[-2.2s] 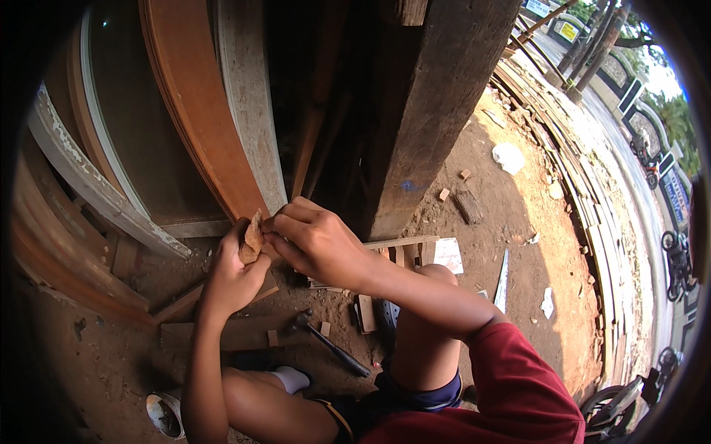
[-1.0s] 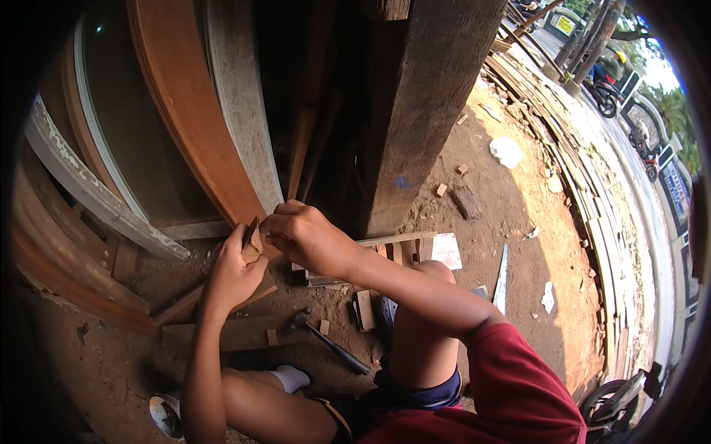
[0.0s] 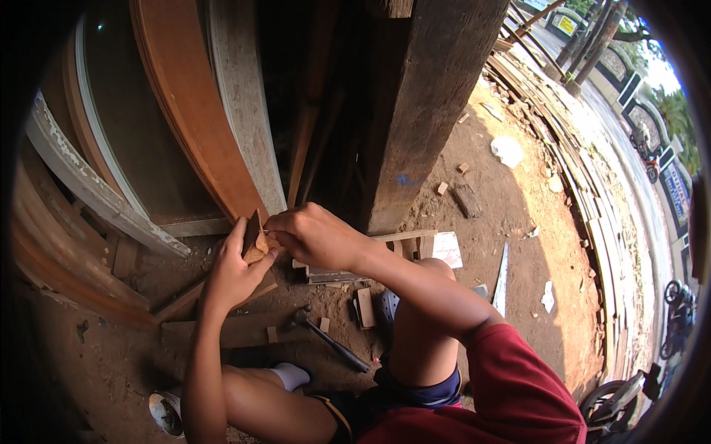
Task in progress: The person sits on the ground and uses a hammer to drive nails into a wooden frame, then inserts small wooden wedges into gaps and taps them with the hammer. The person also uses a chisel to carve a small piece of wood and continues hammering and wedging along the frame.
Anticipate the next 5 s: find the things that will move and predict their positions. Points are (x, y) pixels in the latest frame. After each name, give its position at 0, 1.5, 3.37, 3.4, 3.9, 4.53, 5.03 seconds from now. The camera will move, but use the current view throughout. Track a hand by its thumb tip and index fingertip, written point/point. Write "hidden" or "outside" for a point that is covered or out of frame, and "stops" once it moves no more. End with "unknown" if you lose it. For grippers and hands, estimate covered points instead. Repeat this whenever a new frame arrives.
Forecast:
small thin wooden piece: (256, 239) (262, 248) (284, 238) (281, 237) (302, 267) (290, 277) (266, 264)
left hand: (273, 248)/(255, 228) (279, 257)/(267, 237) (287, 260)/(273, 244) (286, 260)/(273, 243) (307, 292)/(281, 249) (276, 292)/(261, 272) (280, 286)/(261, 256)
right hand: (281, 239)/(278, 235) (285, 242)/(279, 237) (294, 238)/(293, 236) (294, 237)/(294, 235) (314, 255)/(312, 254) (295, 264)/(295, 264) (281, 265)/(282, 268)

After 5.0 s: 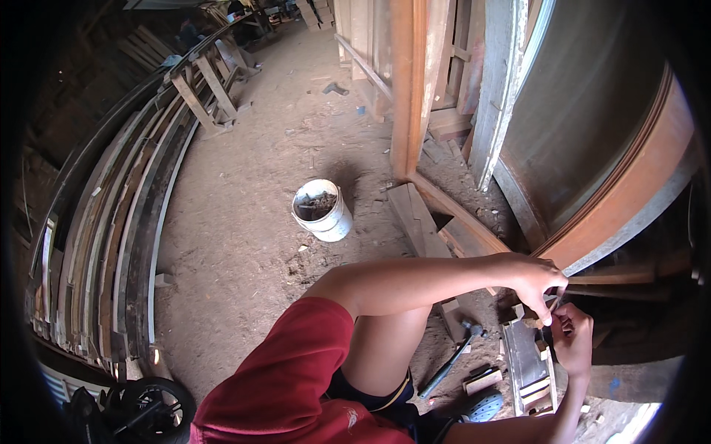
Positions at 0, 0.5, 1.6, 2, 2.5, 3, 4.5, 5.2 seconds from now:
small thin wooden piece: (553, 304) (575, 311) (602, 343) (596, 337) (592, 337) (586, 339) (595, 322) (606, 314)
left hand: (541, 325)/(555, 295) (564, 338)/(587, 307) (600, 364)/(605, 339) (592, 377)/(610, 329) (598, 352)/(600, 334) (589, 356)/(587, 340) (601, 333)/(594, 325) (611, 329)/(626, 302)
right hand: (555, 318)/(554, 321) (587, 321)/(584, 326) (594, 352)/(588, 360) (602, 344)/(590, 356) (588, 349)/(585, 348) (575, 357)/(575, 359) (593, 340)/(588, 340) (597, 335)/(586, 338)

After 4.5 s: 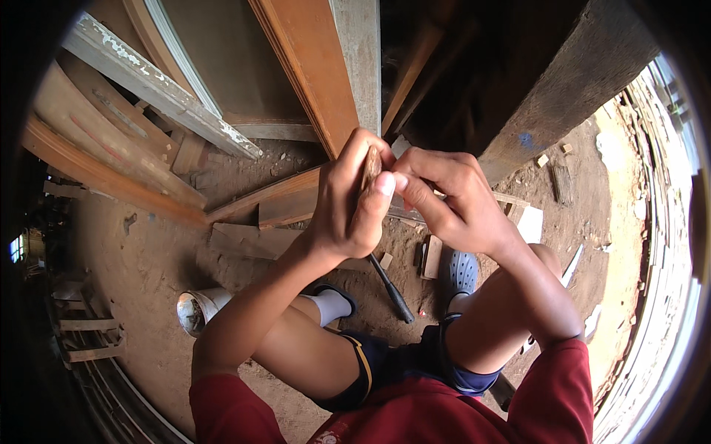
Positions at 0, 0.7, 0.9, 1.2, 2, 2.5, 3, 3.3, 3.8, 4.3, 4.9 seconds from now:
small thin wooden piece: (371, 172) (374, 149) (386, 155) (386, 164) (390, 169) (381, 169) (382, 205) (399, 241) (397, 255) (414, 244) (402, 225)
small metal nail: hidden hidden hidden hidden hidden hidden hidden (417, 233) (414, 251) (424, 236) (435, 218)
left hand: (388, 175)/(385, 168) (394, 156)/(394, 99) (399, 166)/(398, 106) (403, 170)/(396, 112) (402, 188)/(393, 127) (390, 184)/(384, 158) (421, 232)/(390, 171) (453, 289)/(410, 197) (436, 321)/(404, 215) (456, 298)/(428, 193) (444, 278)/(412, 177)
right hand: (396, 187)/(396, 191) (397, 175)/(395, 187) (404, 171)/(400, 192) (406, 171)/(399, 200) (410, 183)/(408, 211) (399, 179)/(397, 202) (409, 201)/(406, 211) (426, 234)/(425, 225) (421, 257)/(422, 246) (431, 245)/(439, 226) (423, 235)/(423, 212)

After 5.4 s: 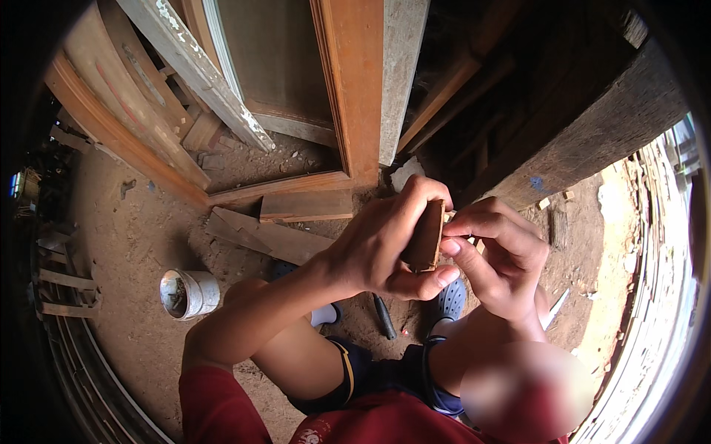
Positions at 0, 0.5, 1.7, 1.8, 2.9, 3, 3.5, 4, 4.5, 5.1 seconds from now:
small thin wooden piece: (427, 235) (432, 221) (423, 225) (425, 224) (424, 231) (426, 231) (424, 241) (423, 255) (426, 293) (428, 305)
left hand: (458, 275)/(440, 199) (455, 251)/(435, 192) (434, 251)/(418, 208) (434, 249)/(418, 208) (444, 264)/(423, 208) (441, 266)/(422, 209) (447, 282)/(424, 213) (441, 295)/(428, 223) (436, 327)/(429, 255) (430, 341)/(429, 269)
right hand: (445, 243)/(447, 228) (456, 240)/(451, 218) (443, 231)/(444, 221) (444, 231)/(444, 222) (451, 237)/(450, 222) (451, 238)/(449, 223) (444, 245)/(445, 229) (444, 259)/(442, 247) (449, 287)/(448, 283) (448, 301)/(449, 299)

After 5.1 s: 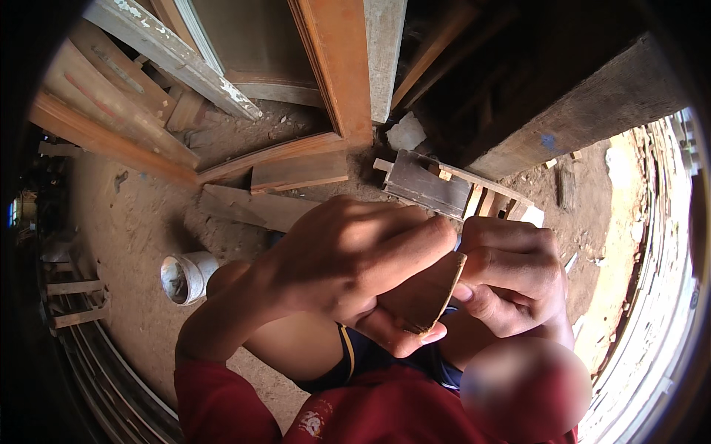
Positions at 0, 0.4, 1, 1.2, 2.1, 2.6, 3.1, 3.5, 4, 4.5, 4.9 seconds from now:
small thin wooden piece: (427, 292) (422, 290) (415, 317) (410, 298) (401, 258) (405, 242) (404, 241) (403, 240) (412, 255) (416, 280) (413, 286)
small metal nail: hidden hidden hidden hidden (426, 264) (427, 253) (429, 241) hidden hidden hidden hidden
left hand: (430, 334)/(427, 248) (424, 328)/(425, 244) (410, 343)/(419, 268) (407, 334)/(415, 261) (415, 304)/(412, 235) (418, 280)/(406, 220) (427, 288)/(409, 220) (422, 283)/(408, 218) (428, 292)/(408, 226) (423, 322)/(411, 247) (429, 326)/(412, 260)
right hand: (451, 290)/(453, 286) (455, 287)/(450, 283) (452, 300)/(447, 301) (448, 298)/(443, 299) (436, 273)/(435, 247) (437, 253)/(439, 238) (438, 251)/(445, 238) (429, 253)/(442, 238) (433, 268)/(443, 259) (440, 292)/(453, 287) (443, 295)/(445, 290)

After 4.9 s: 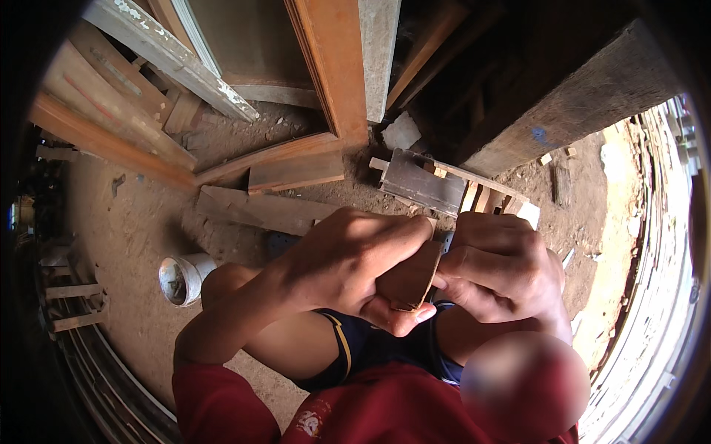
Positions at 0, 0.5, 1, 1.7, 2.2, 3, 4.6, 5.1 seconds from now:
small thin wooden piece: (410, 275) (413, 254) (405, 251) (406, 258) (405, 269) (402, 267) (369, 256) (375, 263)
left hand: (428, 315)/(409, 249) (434, 295)/(408, 229) (426, 300)/(402, 230) (422, 301)/(408, 238) (422, 302)/(403, 247) (404, 266)/(414, 226) (368, 278)/(384, 228) (365, 282)/(388, 238)
right hand: (440, 282)/(442, 278) (445, 268)/(454, 262) (442, 271)/(445, 261) (443, 279)/(448, 264) (442, 280)/(441, 271) (418, 276)/(423, 259) (397, 270)/(390, 269) (402, 271)/(403, 287)

